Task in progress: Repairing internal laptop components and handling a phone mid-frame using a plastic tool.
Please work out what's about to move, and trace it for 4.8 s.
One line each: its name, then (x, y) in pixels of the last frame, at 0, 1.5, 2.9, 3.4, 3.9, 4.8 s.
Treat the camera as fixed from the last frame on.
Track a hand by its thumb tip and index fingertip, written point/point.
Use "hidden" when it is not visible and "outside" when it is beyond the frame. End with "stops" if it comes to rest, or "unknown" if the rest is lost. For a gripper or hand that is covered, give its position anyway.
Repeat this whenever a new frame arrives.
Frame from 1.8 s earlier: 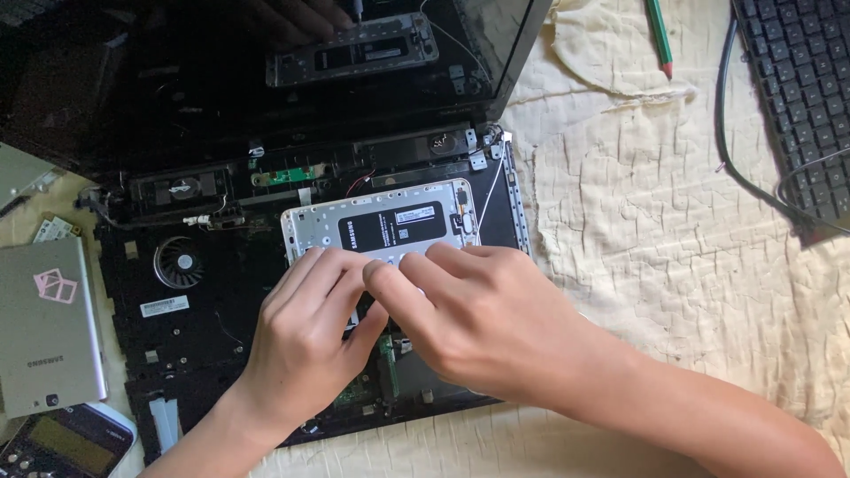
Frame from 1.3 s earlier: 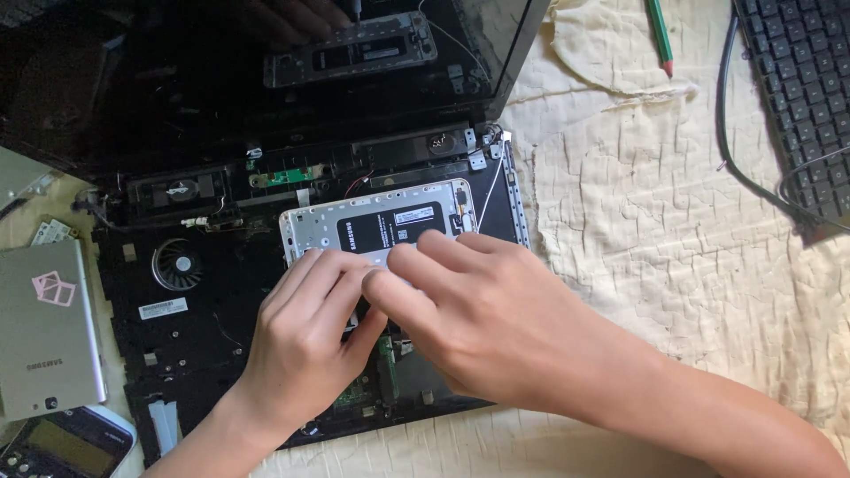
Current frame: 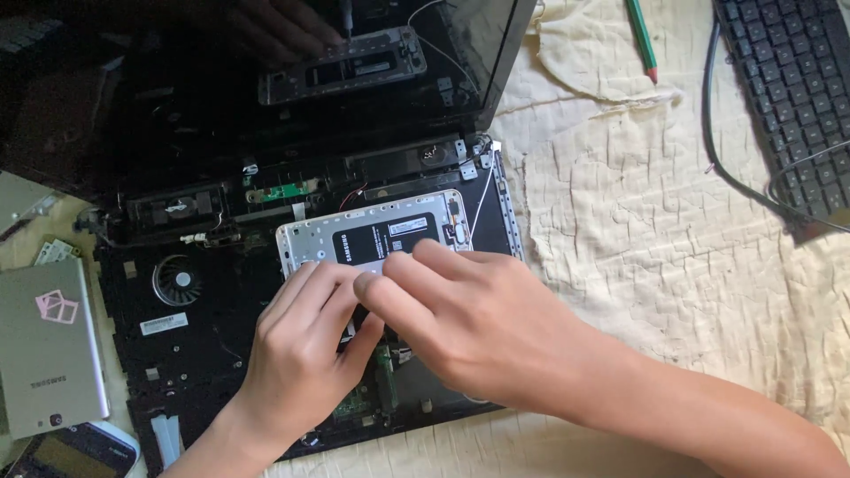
right hand: (402, 284)/(393, 294) (373, 287)/(397, 281) (415, 275)/(396, 273) (416, 272)/(396, 271) (410, 277)/(395, 271) (410, 291)/(378, 244)

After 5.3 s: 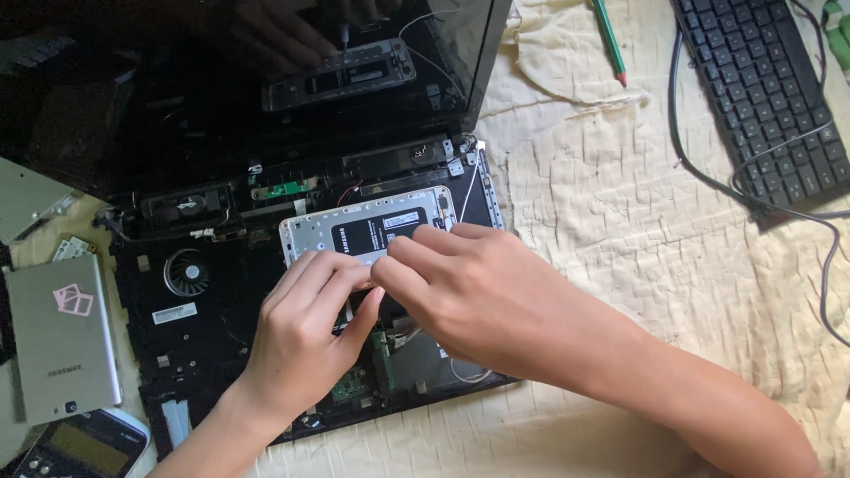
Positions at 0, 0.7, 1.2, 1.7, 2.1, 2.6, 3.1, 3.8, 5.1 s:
right hand: (403, 282)/(410, 293) (423, 276)/(424, 297) (428, 275)/(425, 297) (427, 275)/(425, 299) (423, 276)/(425, 299) (425, 275)/(426, 299) (428, 274)/(422, 297) stops

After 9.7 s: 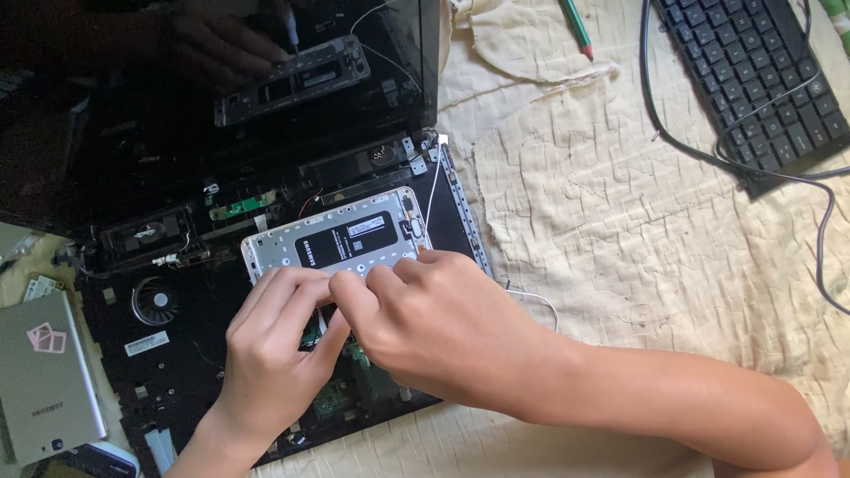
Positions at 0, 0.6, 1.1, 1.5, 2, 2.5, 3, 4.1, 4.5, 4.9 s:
right hand: (390, 287)/(387, 316) (390, 288)/(386, 315) (389, 287)/(383, 314) (388, 288)/(385, 315) (388, 288)/(383, 312) (389, 289)/(386, 314) (390, 288)/(387, 316) (393, 290)/(387, 311) (386, 268)/(389, 286) (371, 279)/(372, 301)

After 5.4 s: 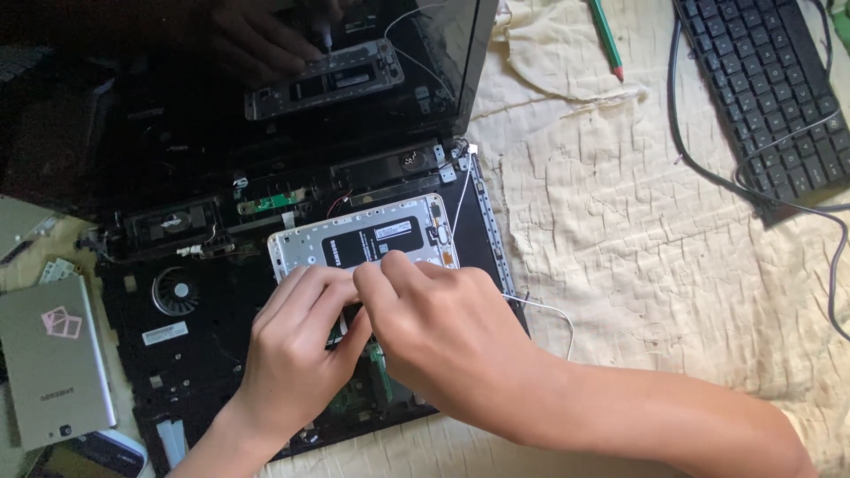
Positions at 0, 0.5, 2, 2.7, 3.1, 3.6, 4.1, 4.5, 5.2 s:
thin white plastic screwdriver tool: hidden hidden (540, 181) (555, 204) (548, 205) (548, 210) (540, 210) stops
left hand: (368, 298)/(366, 299) (375, 299)/(365, 301) (375, 293)/(370, 293) (383, 296)/(374, 299) (382, 292)/(374, 296) (384, 293)/(376, 298) (383, 294)/(374, 300) (382, 294)/(373, 300) (400, 293)/(371, 298)
right hand: (421, 303)/(397, 313) (433, 288)/(420, 309) (532, 177)/(530, 173) (548, 202)/(547, 199) (547, 203)/(554, 205) (543, 208)/(553, 209) (534, 208)/(545, 206) (530, 207)/(538, 205) (529, 211)/(535, 208)

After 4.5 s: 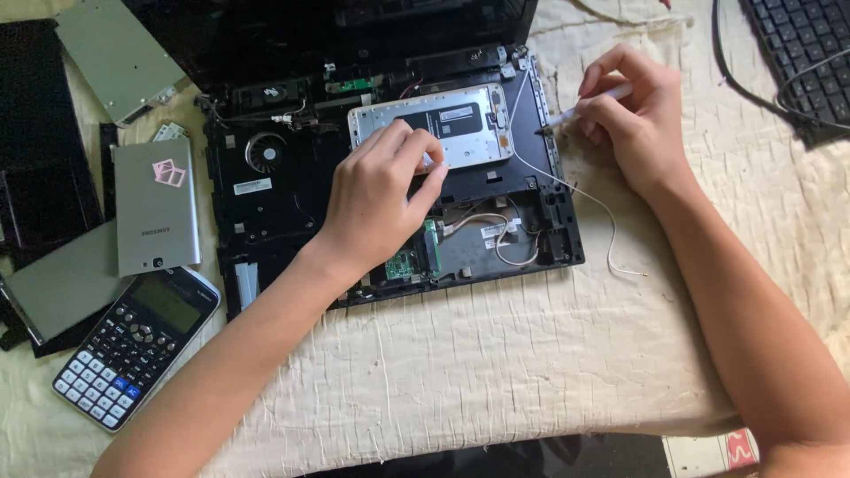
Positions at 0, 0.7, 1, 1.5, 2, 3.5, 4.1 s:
thin white plastic screwdriver tool: (588, 105) (589, 107) (593, 109) (594, 113) (600, 122) (595, 118) (592, 113)
left hand: (443, 167)/(436, 166) (460, 163)/(433, 170) (464, 91)/(464, 92) (476, 64)/(467, 64) (478, 66)/(470, 66) (456, 50)/(460, 37) (441, 91)/(416, 98)

